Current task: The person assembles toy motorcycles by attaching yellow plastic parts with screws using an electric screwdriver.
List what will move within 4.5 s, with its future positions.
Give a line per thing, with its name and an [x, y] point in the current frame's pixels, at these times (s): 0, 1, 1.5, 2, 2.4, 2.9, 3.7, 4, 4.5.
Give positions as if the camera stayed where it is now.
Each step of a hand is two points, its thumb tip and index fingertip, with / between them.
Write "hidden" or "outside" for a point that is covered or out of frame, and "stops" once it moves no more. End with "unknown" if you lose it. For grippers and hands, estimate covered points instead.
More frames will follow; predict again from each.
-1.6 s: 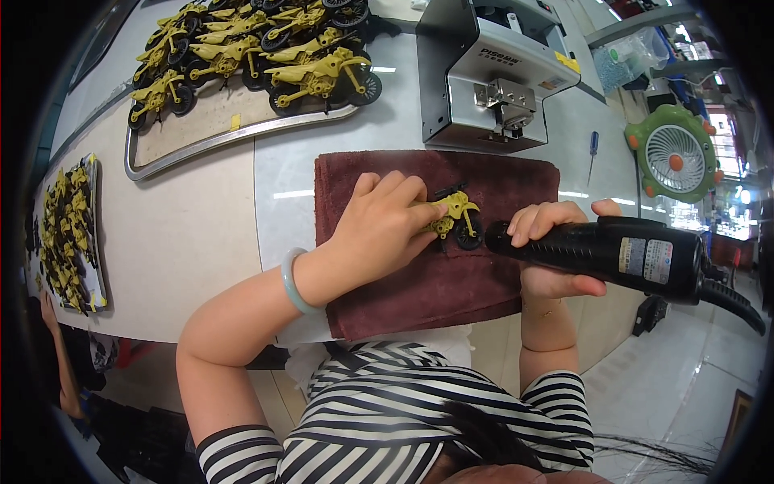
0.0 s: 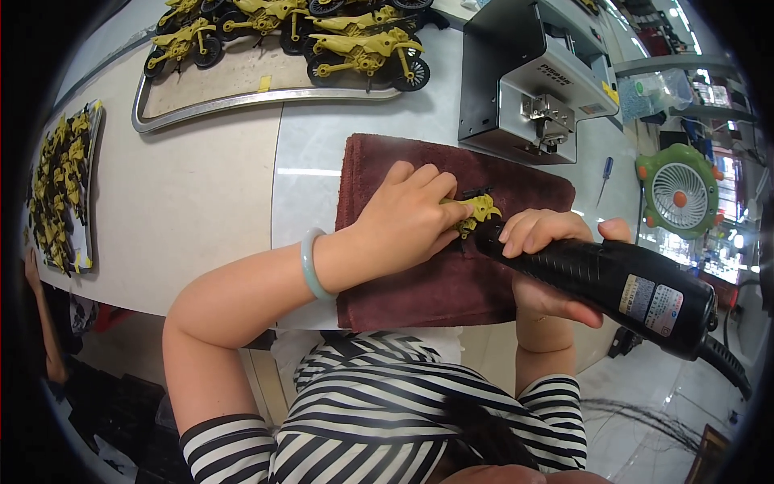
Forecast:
black electric screwdriver: [605, 281] [663, 175] [590, 289] [577, 281] [695, 222] [653, 189] [576, 164] [603, 261] [626, 211]
yellow toy motorcycle: [472, 214] [468, 216] [478, 208] [476, 203] [480, 217] [468, 212] [451, 209] [449, 213] [392, 233]
left hand: [448, 233]/[464, 213] [436, 230]/[462, 210] [441, 235]/[463, 213] [443, 231]/[461, 217] [448, 237]/[467, 215] [445, 253]/[465, 220] [451, 257]/[457, 234] [443, 257]/[457, 229] [355, 247]/[372, 211]
right hand: [594, 350]/[611, 207] [703, 252]/[692, 130] [516, 302]/[582, 197] [542, 351]/[552, 207] [713, 304]/[722, 180] [693, 262]/[678, 125] [585, 231]/[533, 97] [603, 340]/[619, 140] [649, 246]/[641, 175]

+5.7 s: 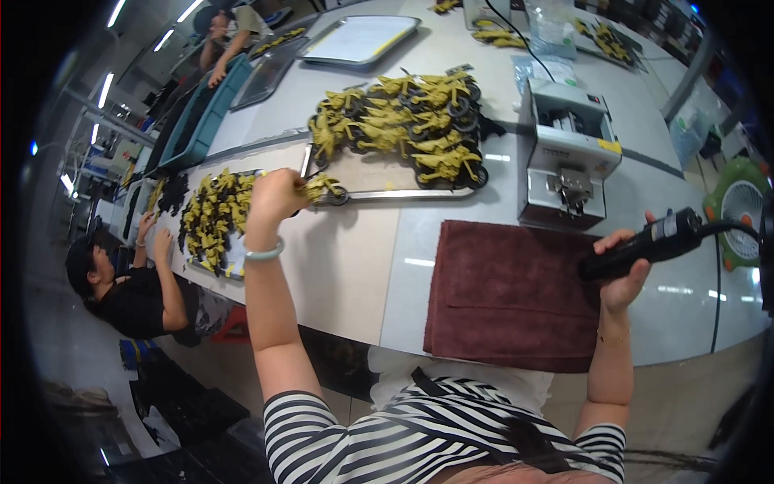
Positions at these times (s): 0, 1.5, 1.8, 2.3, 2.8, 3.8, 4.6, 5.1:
black electric screwdriver: [643, 247] [626, 152] [632, 144] [616, 218] [595, 217] [636, 188] [642, 204] [630, 282]
yellow toy motorcycle: [312, 190] [528, 272] stops
left hand: [305, 203]/[302, 187] [511, 288]/[528, 269] stops
right hand: [647, 266]/[643, 210] [637, 169]/[618, 116] [648, 160]/[624, 120] [612, 253]/[614, 166] [584, 254]/[579, 186] [658, 208]/[647, 137] [668, 232]/[649, 152] [631, 329]/[645, 222]

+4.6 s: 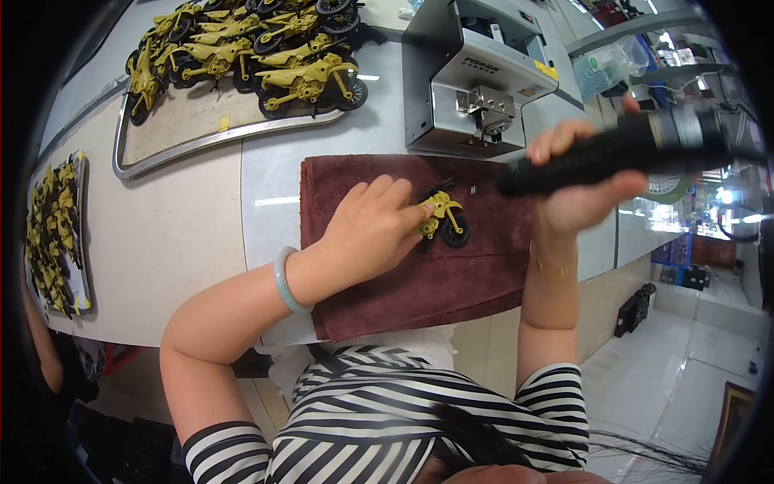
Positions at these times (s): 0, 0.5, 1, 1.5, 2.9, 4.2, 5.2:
black electric screwdriver: [611, 154] [589, 238] [585, 262] [582, 241] [559, 235] [540, 253] [506, 258]
yellow toy motorcycle: [435, 214] [435, 214] [433, 216] [435, 215] [433, 213] [423, 216] [417, 221]
left hand: [413, 235]/[429, 211] [410, 236]/[428, 211] [410, 237]/[428, 212] [410, 236]/[429, 211] [415, 237]/[426, 214] [400, 221]/[429, 208] [404, 226]/[429, 213]
right hand: [655, 201]/[617, 97] [603, 297]/[598, 168] [599, 328]/[612, 199] [597, 305]/[590, 183] [562, 301]/[555, 163] [553, 344]/[551, 149] [510, 327]/[477, 183]

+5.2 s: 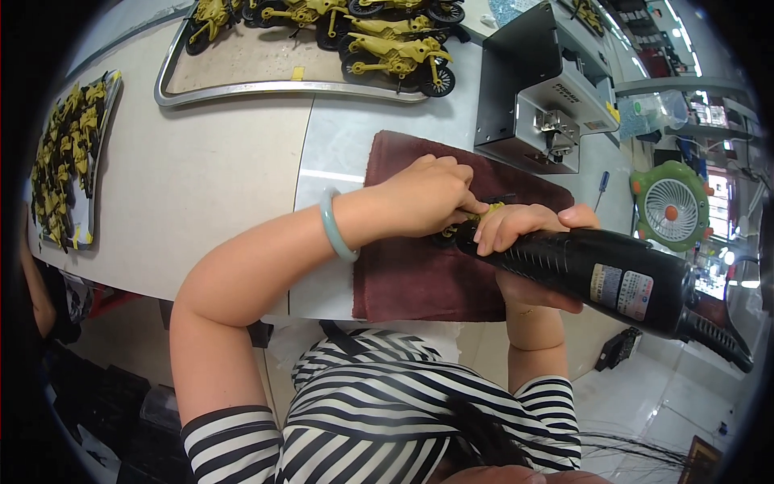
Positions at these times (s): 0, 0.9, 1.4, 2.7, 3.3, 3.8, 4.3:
black electric screwdriver: [578, 266] [649, 193] [592, 187] [605, 211] [604, 216] [606, 214] [679, 156]
yellow toy motorcycle: [467, 219] [477, 218] [463, 217] [182, 339] hidden hidden hidden
yellow toy motorcycle: [302, 11] [302, 11] [302, 11] [302, 11] outside [370, 91] [478, 232]
left hand: [454, 221]/[478, 213] [457, 256]/[480, 227] [460, 262]/[469, 236] [187, 347]/[174, 322] [282, 20]/outside [355, 119]/[349, 83] [455, 246]/[472, 229]
right hand: [576, 324]/[559, 197] [684, 242]/[664, 138] [598, 239]/[575, 118] [624, 247]/[610, 172] [614, 253]/[598, 175] [610, 252]/[600, 169] [688, 179]/[671, 129]

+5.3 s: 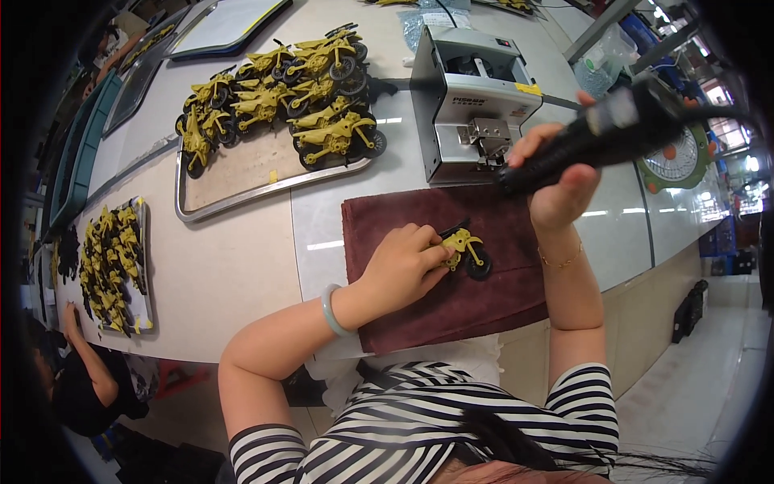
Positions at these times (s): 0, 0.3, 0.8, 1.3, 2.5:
black electric screwdriver: [593, 139] [579, 94] [577, 87] [568, 180] [576, 95]
right hand: [590, 171]/[569, 88] [598, 110]/[575, 54] [580, 98]/[577, 55] [568, 233]/[539, 130] [606, 111]/[583, 47]

